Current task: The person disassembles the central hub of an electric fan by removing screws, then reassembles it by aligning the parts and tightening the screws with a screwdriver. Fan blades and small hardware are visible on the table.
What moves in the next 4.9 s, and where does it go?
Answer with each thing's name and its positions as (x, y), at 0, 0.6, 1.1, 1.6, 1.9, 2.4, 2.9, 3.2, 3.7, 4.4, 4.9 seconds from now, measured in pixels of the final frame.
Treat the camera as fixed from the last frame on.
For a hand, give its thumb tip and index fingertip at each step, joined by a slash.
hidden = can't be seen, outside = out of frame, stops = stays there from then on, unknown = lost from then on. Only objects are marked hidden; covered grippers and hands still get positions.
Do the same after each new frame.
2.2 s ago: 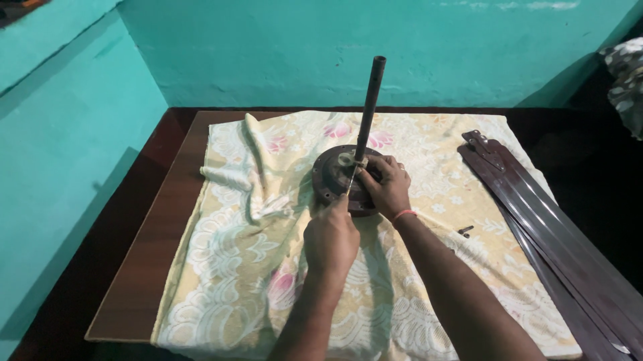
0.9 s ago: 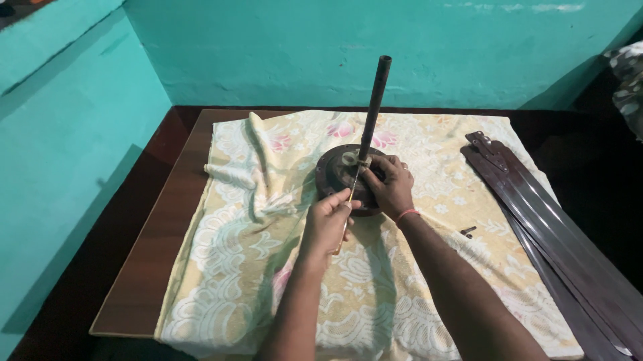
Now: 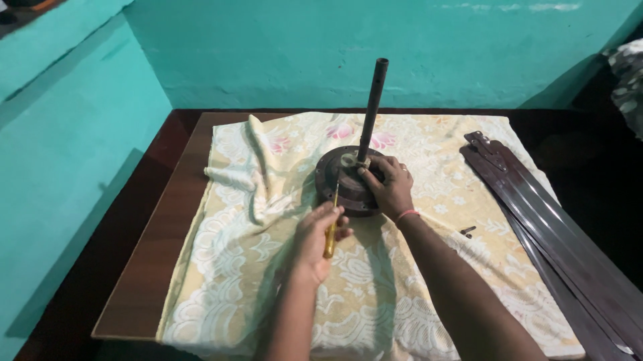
yellow-handled screwdriver: (333, 221) (343, 208) (345, 207) (345, 207) (344, 207) (344, 207) (347, 203) (347, 202) stops

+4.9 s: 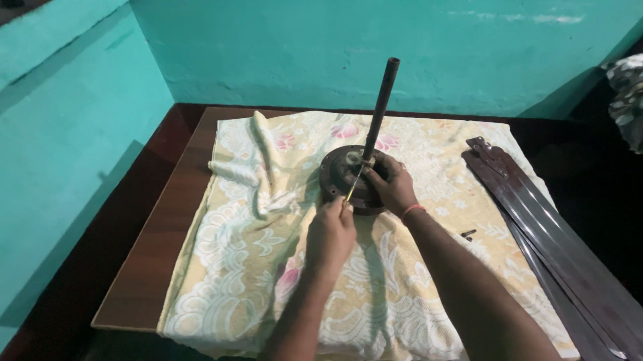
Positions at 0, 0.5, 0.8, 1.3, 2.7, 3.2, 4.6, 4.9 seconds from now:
yellow-handled screwdriver: (348, 199) (329, 184) (331, 181) (331, 176) stops
left hand: (349, 207)/(346, 202) (328, 196)/(326, 190) (336, 190)/(328, 183) (342, 187)/(327, 178) (339, 186)/(326, 177) stops
right hand: (366, 172)/(371, 159) (368, 171)/(373, 156) (369, 170)/(374, 156) (376, 181)/(377, 155) (436, 223)/(436, 212) (436, 222)/(437, 212) (436, 220)/(437, 206) (432, 225)/(429, 212)

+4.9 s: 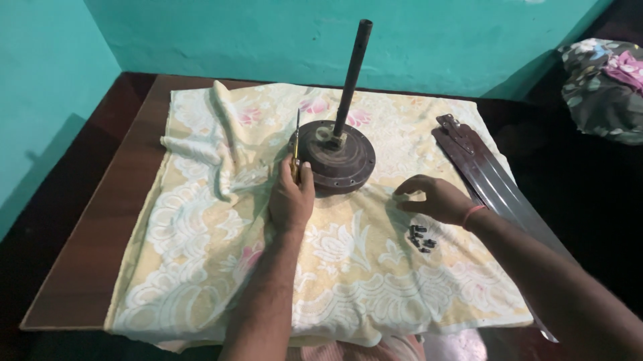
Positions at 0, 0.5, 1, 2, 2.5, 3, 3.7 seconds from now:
yellow-handled screwdriver: (296, 151) (297, 153) (297, 154) (288, 157) (288, 175) (287, 192) hidden
small dark bolt: hidden (435, 213) (433, 211) (431, 204) (421, 196) (359, 165) hidden
left hand: (306, 163)/(292, 153) (308, 165)/(295, 157) (308, 166)/(294, 158) (292, 169)/(279, 156) (308, 161)/(304, 153) (353, 169)/(353, 159) (318, 107)/(313, 109)
right hand: (399, 206)/(397, 194) (404, 194)/(400, 189) (437, 221)/(432, 212) (437, 209)/(432, 205) (425, 201)/(421, 192) (360, 170)/(359, 138) (350, 109)/(348, 110)

